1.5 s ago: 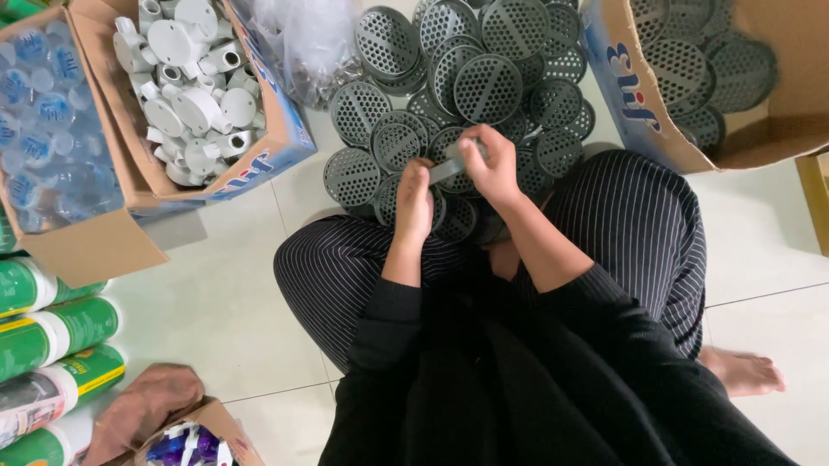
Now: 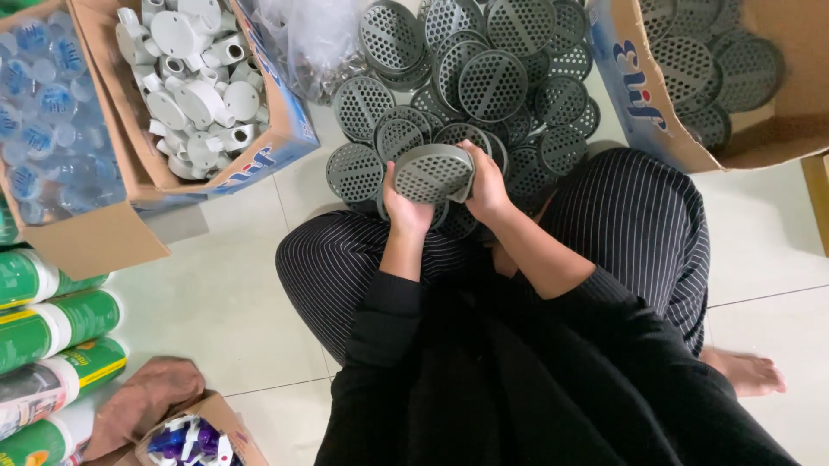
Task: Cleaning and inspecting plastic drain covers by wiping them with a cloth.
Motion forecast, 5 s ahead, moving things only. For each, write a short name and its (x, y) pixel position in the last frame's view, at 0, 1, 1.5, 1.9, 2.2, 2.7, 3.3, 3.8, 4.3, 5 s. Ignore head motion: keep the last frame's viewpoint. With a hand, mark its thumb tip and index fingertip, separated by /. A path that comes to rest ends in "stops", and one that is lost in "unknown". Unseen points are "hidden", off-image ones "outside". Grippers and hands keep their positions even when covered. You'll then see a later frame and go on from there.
gray wiping cloth: (464, 181) (438, 133) (429, 155) (435, 156) (401, 172) (467, 136) (403, 186) (437, 157) stops
round gray perforated drain cover: (433, 173) (435, 174) (421, 168) (405, 163) (423, 157) (443, 177) (422, 152) (446, 168) (439, 162) (435, 162)
left hand: (390, 166)/(419, 152) (393, 157)/(421, 135) (380, 159)/(404, 132) (359, 162)/(377, 128) (374, 155)/(398, 139) (395, 157)/(430, 141) (372, 154)/(408, 154) (406, 159)/(423, 132) (402, 156)/(414, 126) (403, 164)/(407, 133)
right hand: (469, 140)/(452, 151) (450, 157)/(426, 145) (441, 170)/(425, 158) (452, 169)/(430, 165) (412, 200)/(387, 184) (451, 141)/(453, 117) (425, 196)/(401, 186) (444, 171)/(428, 148) (441, 164)/(420, 155) (453, 161)/(431, 148)

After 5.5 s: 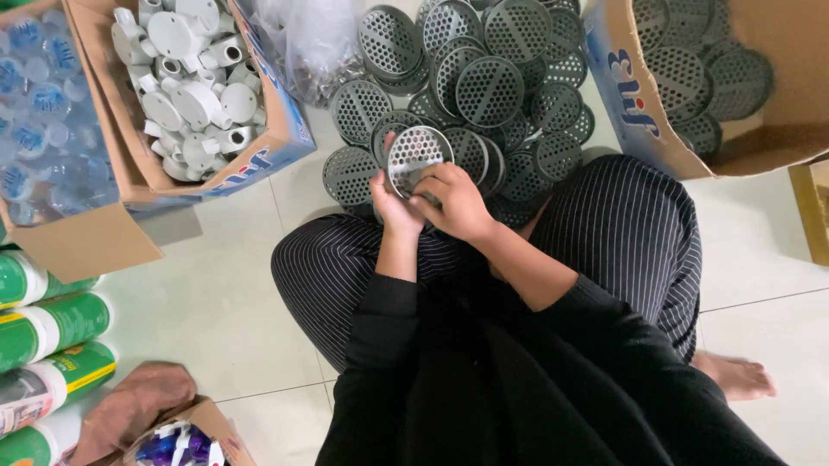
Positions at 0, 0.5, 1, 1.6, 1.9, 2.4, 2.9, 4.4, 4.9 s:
gray wiping cloth: (421, 189) (494, 170) (587, 111) (557, 115) (469, 152) (507, 134) (481, 177) (541, 125) (471, 158)
round gray perforated drain cover: (420, 162) (463, 160) (669, 67) (697, 63) (697, 63) (697, 63) hidden hidden hidden
round gray perforated drain cover: (461, 155) (461, 155) (461, 155) (467, 158) (468, 156) (489, 180) (466, 199) (509, 185) (469, 179)
left hand: (380, 168)/(386, 136) (384, 155)/(422, 144) (438, 165)/(431, 150) (480, 184)/(469, 184) (462, 168)/(458, 179) (467, 192)/(462, 187) (476, 195)/(465, 196) (470, 175)/(494, 123) (435, 172)/(450, 114)
right hand: (413, 199)/(415, 190) (489, 138)/(497, 139) (642, 88)/(615, 79) (611, 85)/(588, 77) (464, 150)/(480, 116) (493, 126)/(484, 122) (471, 171)/(470, 165) (513, 121)/(522, 114) (482, 186)/(470, 132)

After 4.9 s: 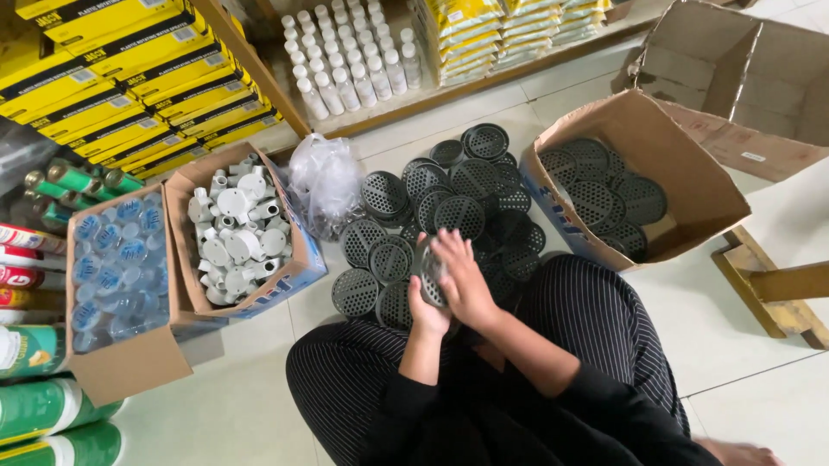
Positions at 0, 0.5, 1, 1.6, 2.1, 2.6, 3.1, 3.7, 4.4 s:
gray wiping cloth: (437, 263) (430, 252) (449, 276) (492, 249) (452, 249) (466, 255) (549, 209) (475, 240) (475, 229)
round gray perforated drain cover: (433, 274) (432, 268) (444, 279) (475, 285) (427, 275) (446, 213) (612, 185) (601, 162) (601, 162)
round gray perforated drain cover: (355, 293) (355, 293) (355, 293) (355, 293) (355, 293) (355, 293) (365, 295) (402, 260) (461, 272)
left hand: (414, 275)/(423, 236) (443, 279)/(436, 229) (461, 290)/(458, 295) (482, 306)/(477, 283) (427, 283)/(421, 265) (421, 254)/(410, 248) (372, 271)/(336, 260) (400, 257)/(390, 254) (460, 302)/(462, 290)
right hand: (446, 281)/(434, 245) (436, 261)/(428, 225) (445, 276)/(445, 268) (498, 243)/(492, 248) (468, 243)/(452, 244) (467, 233)/(470, 226) (564, 205)/(555, 201) (474, 233)/(476, 226) (479, 233)/(467, 221)

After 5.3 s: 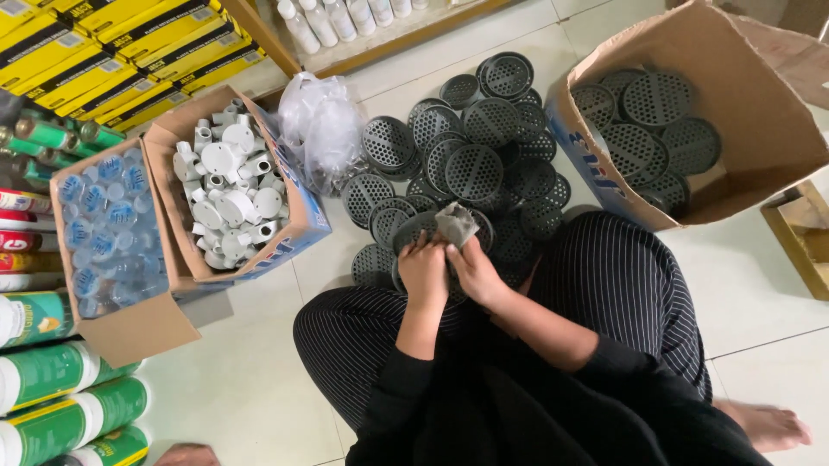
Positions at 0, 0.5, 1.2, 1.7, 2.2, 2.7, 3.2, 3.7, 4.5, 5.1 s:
gray wiping cloth: (456, 225) (472, 254) (465, 230) (499, 218) (447, 236) (470, 231) (470, 220) (517, 196) (578, 177) (517, 178)
round gray perforated drain cover: (422, 237) (478, 241) (456, 257) (475, 241) (443, 258) (448, 258) (450, 247) (481, 200) (624, 141) (603, 140)
round gray perforated drain cover: (473, 172) (473, 172) (473, 172) (473, 172) (473, 172) (473, 172) (473, 172) (473, 172) (473, 172) (494, 190)
left hand: (448, 247)/(450, 244) (483, 261)/(470, 271) (467, 260)/(461, 252) (473, 271)/(462, 243) (455, 267)/(442, 279) (460, 266)/(454, 255) (455, 256)/(449, 249) (473, 226)/(472, 212) (501, 192)/(492, 164) (505, 187)/(501, 185)
right hand: (452, 239)/(452, 215) (476, 204)/(443, 220) (473, 224)/(464, 230) (510, 202)/(489, 216) (455, 239)/(449, 230) (463, 230)/(467, 242) (477, 212)/(474, 213) (527, 185)/(500, 185) (646, 165)/(604, 136) (514, 188)/(526, 168)

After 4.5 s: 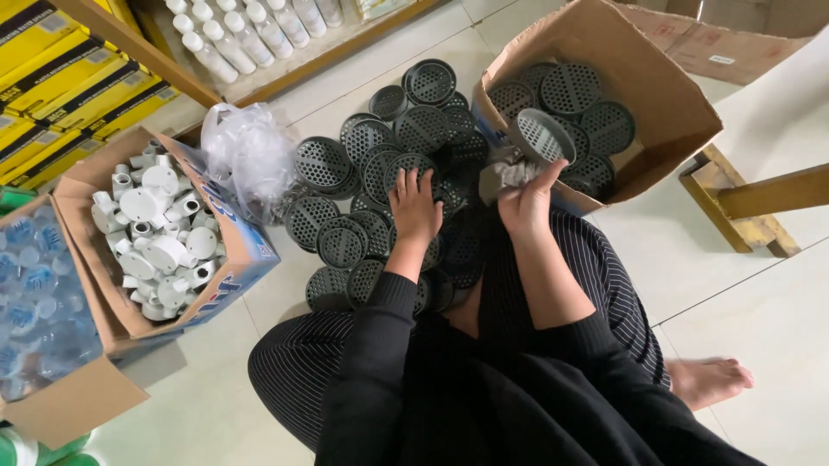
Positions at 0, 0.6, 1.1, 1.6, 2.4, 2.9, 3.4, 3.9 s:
gray wiping cloth: (508, 175) (454, 184) (452, 192) (352, 290) (359, 273) (378, 241) (389, 227) (402, 238)
round gray perforated drain cover: (544, 136) (526, 137) stops
round gray perforated drain cover: (412, 177) (431, 198) (413, 231) (373, 249) (380, 252) (376, 260) stops
left hand: (442, 198)/(429, 172) (441, 194)/(438, 193) (391, 239)/(402, 238) (340, 258)/(367, 259) (333, 257)/(349, 225) (335, 258)/(349, 227) (355, 251)/(373, 232) (366, 274)/(351, 225)
right hand: (566, 156)/(525, 133) (452, 193)/(461, 173) (447, 190)/(451, 182) (359, 305)/(348, 292) (369, 272)/(347, 268) (389, 250)/(366, 243) (397, 236)/(381, 224) (403, 234)/(393, 226)

